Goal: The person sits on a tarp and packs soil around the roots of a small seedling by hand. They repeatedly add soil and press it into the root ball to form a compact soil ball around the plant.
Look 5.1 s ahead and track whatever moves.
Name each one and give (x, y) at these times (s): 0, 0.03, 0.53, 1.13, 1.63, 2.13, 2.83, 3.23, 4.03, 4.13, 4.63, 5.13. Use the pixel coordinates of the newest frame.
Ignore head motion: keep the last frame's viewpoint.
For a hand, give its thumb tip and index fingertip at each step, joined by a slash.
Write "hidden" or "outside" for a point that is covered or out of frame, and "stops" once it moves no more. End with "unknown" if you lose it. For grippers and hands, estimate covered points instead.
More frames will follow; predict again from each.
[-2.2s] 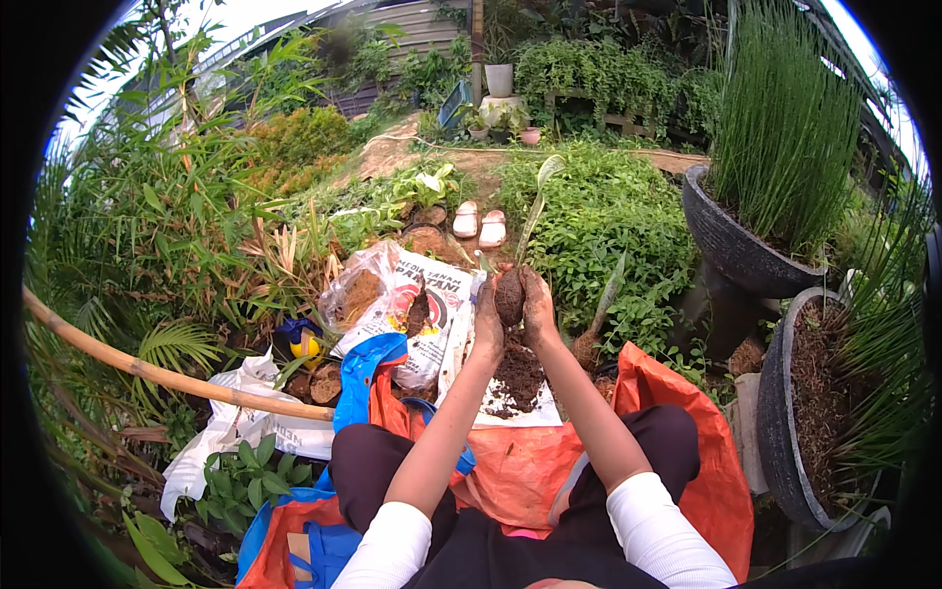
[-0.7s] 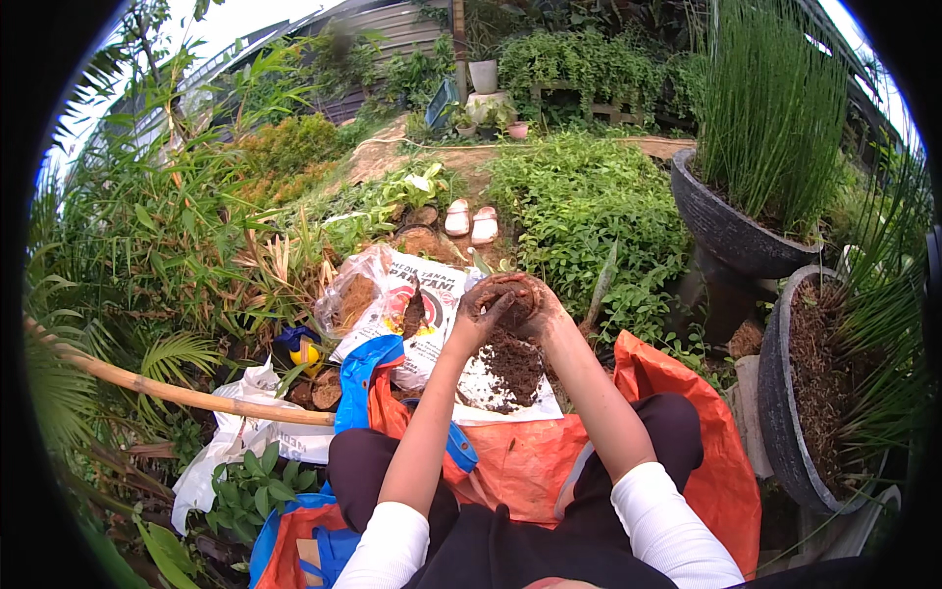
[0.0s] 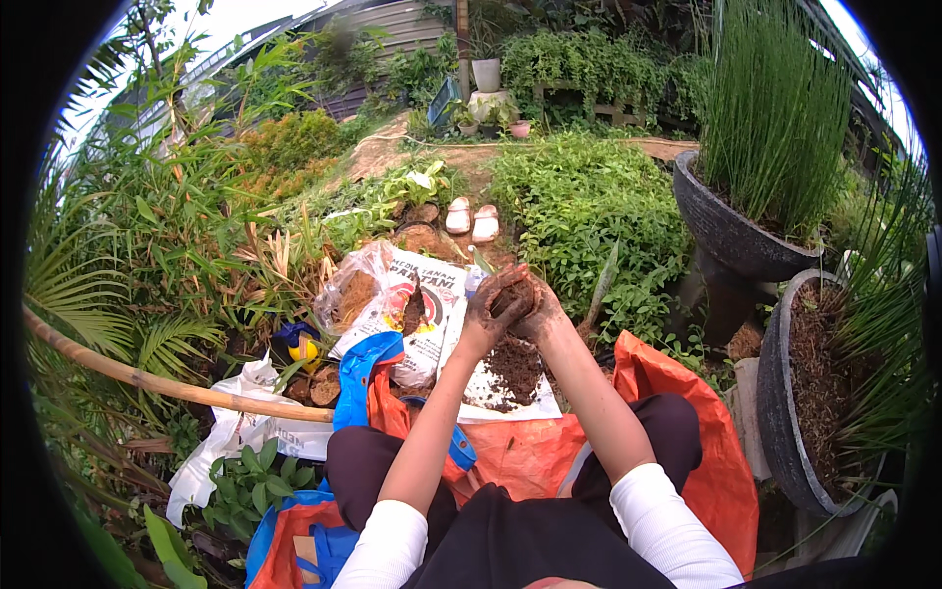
snake plant seedling with soil root ball: (514, 297) (515, 298) (506, 302) (498, 309) (500, 309) (501, 301) (500, 303) (503, 305) (504, 299) (499, 299) (473, 312) (464, 308)
left hand: (521, 300)/(521, 276) (521, 301)/(521, 277) (522, 306)/(519, 284) (510, 306)/(513, 294) (504, 305)/(511, 298) (506, 299)/(500, 273) (507, 302)/(504, 279) (497, 302)/(504, 282) (509, 309)/(499, 275) (480, 295)/(485, 270) (451, 296)/(471, 286) (425, 290)/(452, 292)
right hand: (524, 273)/(510, 263) (523, 274)/(508, 265) (514, 276)/(503, 273) (502, 282)/(493, 279) (502, 277)/(507, 284) (509, 268)/(498, 270) (511, 270)/(500, 274) (510, 271)/(503, 275) (511, 271)/(494, 270) (509, 267)/(491, 273) (470, 289)/(464, 293) (455, 277)/(465, 287)

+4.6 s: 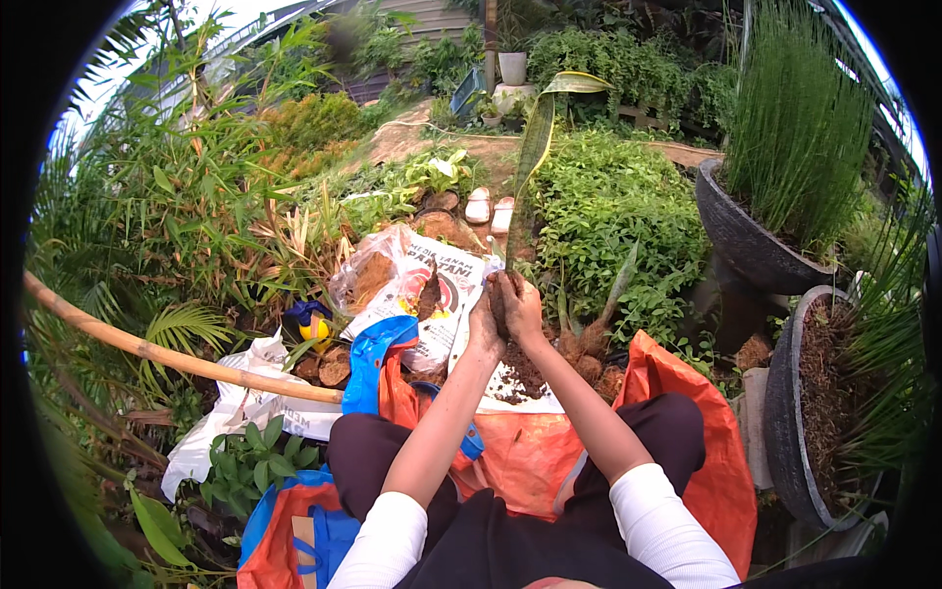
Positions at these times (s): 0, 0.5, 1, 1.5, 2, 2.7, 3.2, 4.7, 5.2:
snake plant seedling with soil root ball: (502, 299) (493, 295) (442, 290) (419, 220) (411, 272) (413, 291) (420, 306) (424, 290) (423, 287)
left hand: (481, 281)/(502, 273) (457, 273)/(481, 278) (426, 272)/(445, 265) (400, 207)/(421, 211) (394, 255)/(409, 259) (398, 275)/(412, 280) (399, 279)/(411, 282) (416, 275)/(416, 277) (412, 275)/(418, 277)
right hand: (502, 276)/(494, 279) (488, 262)/(496, 273) (446, 268)/(443, 270) (427, 193)/(426, 211) (423, 297)/(426, 292) (436, 307)/(439, 302) (428, 319)/(423, 307) (430, 278)/(427, 277) (424, 274)/(422, 273)

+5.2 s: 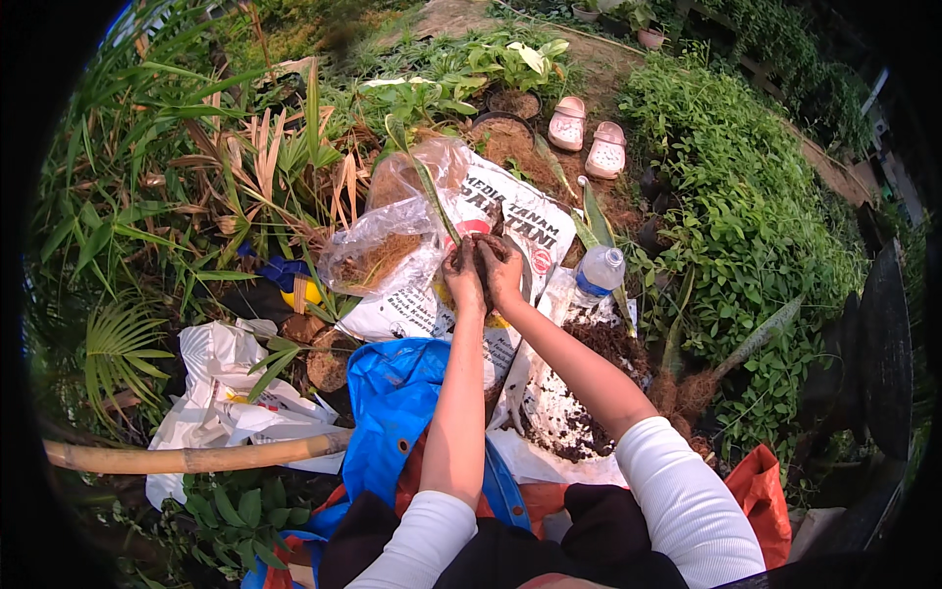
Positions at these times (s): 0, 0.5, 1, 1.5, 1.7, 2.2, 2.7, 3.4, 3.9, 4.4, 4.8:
snake plant seedling with soil root ball: (478, 265) (479, 264) (475, 261) (480, 255) (477, 253) (480, 257) (481, 260) (471, 271) (447, 272) (379, 312) (550, 370)
left hand: (463, 241)/(472, 244) (468, 244)/(475, 243) (458, 247)/(470, 244) (462, 245)/(470, 242) (458, 245)/(468, 242) (464, 244)/(474, 244) (464, 241)/(470, 240) (450, 235)/(451, 234) (418, 240)/(419, 246) (337, 268)/(369, 264) (474, 318)/(535, 276)
right hand: (484, 245)/(480, 239) (485, 240)/(484, 235) (480, 243)/(477, 236) (483, 243)/(484, 233) (477, 244)/(477, 233) (484, 241)/(482, 234) (480, 243)/(478, 235) (485, 246)/(487, 253) (460, 287)/(458, 259) (460, 314)/(483, 246) (608, 336)/(534, 310)

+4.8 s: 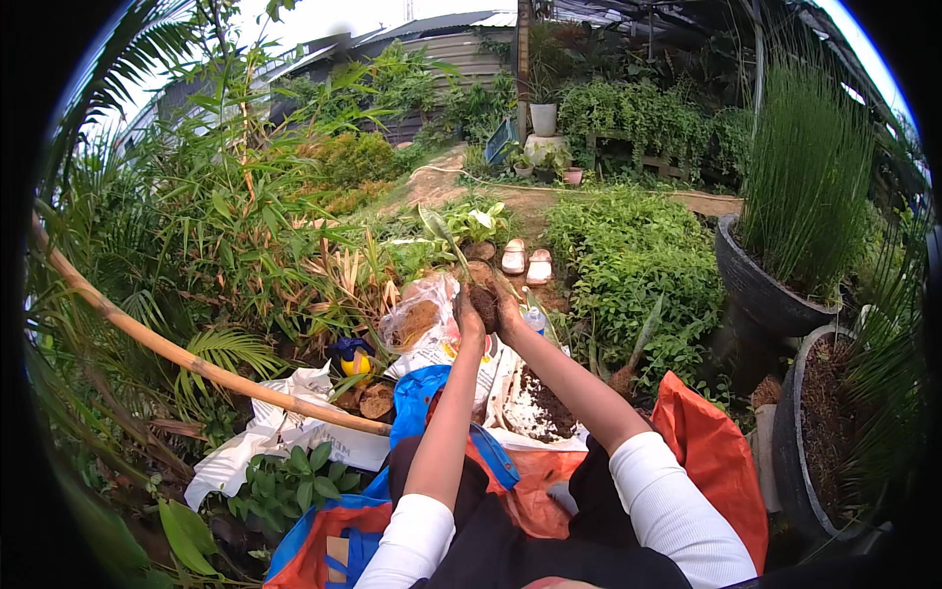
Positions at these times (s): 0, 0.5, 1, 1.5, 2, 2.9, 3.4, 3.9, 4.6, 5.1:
snake plant seedling with soil root ball: (481, 305) (533, 318) (537, 319) (556, 317) (549, 318) (548, 318) (545, 326) (543, 324) (535, 308) (534, 312)
left hand: (456, 286)/(474, 283) (517, 304)/(531, 306) (526, 308)/(536, 308) (529, 309)/(543, 312) (533, 311)/(548, 311) (533, 308)/(545, 307) (531, 319)/(548, 309) (534, 315)/(547, 308) (519, 300)/(526, 298) (518, 297)/(525, 296)
right hand: (487, 281)/(472, 285) (537, 302)/(535, 306) (536, 305)/(531, 310) (547, 304)/(559, 306) (544, 309)/(545, 309) (543, 302)/(540, 307) (542, 302)/(539, 309) (536, 306)/(536, 311) (535, 290)/(533, 296) (539, 294)/(534, 293)

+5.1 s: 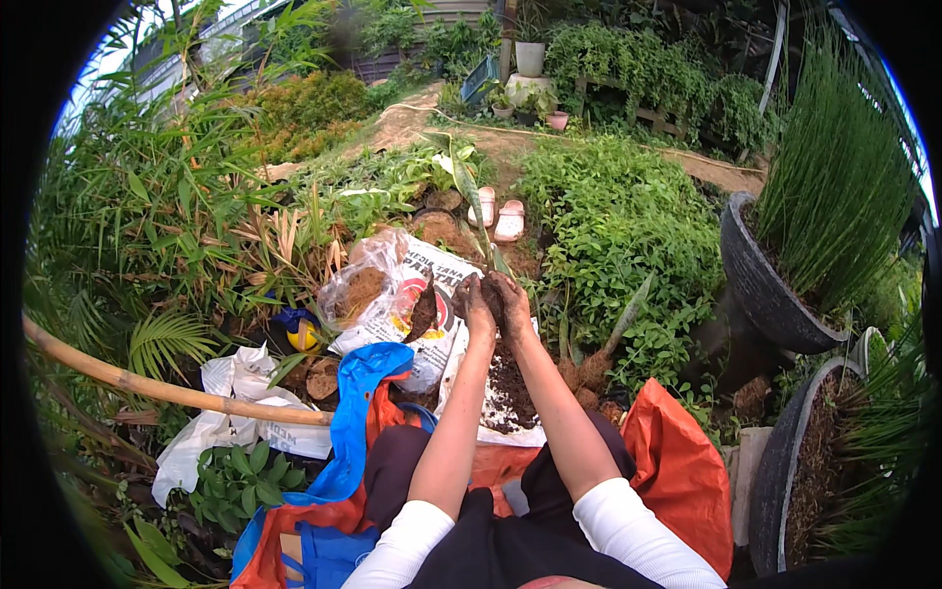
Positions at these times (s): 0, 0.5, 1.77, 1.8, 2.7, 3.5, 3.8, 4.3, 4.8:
snake plant seedling with soil root ball: (492, 297) (493, 298) (495, 307) (492, 307) (484, 307) (502, 319) (501, 320) (497, 320) (493, 318)
left hand: (472, 278)/(482, 276) (472, 283)/(481, 278) (480, 289)/(494, 285) (476, 291)/(491, 286) (465, 290)/(481, 287) (487, 293)/(505, 298) (486, 293)/(499, 297) (480, 295)/(493, 297) (476, 291)/(492, 286)
right hand: (498, 276)/(492, 273) (489, 277)/(492, 271) (485, 284)/(503, 290) (485, 286)/(501, 291) (490, 285)/(500, 282) (512, 271)/(514, 273) (506, 285)/(511, 276) (502, 289)/(506, 275) (491, 291)/(490, 288)

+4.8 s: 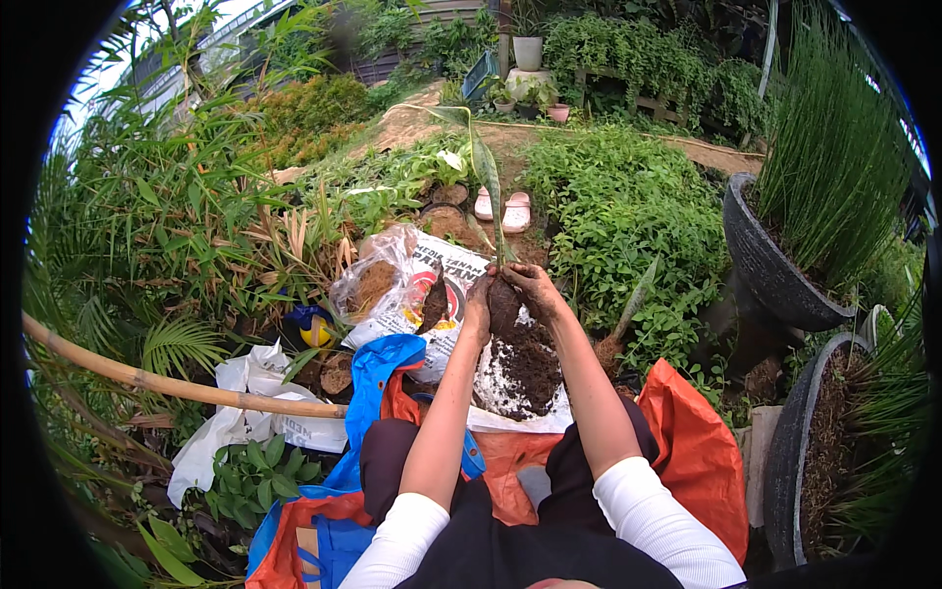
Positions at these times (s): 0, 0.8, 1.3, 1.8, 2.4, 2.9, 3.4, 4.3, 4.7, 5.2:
right hand: (499, 275)/(498, 273) (506, 266)/(494, 261) (506, 264)/(506, 262) (523, 261)/(518, 274) (513, 265)/(506, 278) (511, 265)/(503, 281) (506, 269)/(496, 279) (519, 259)/(513, 268) (514, 264)/(505, 268) (525, 263)/(518, 272)

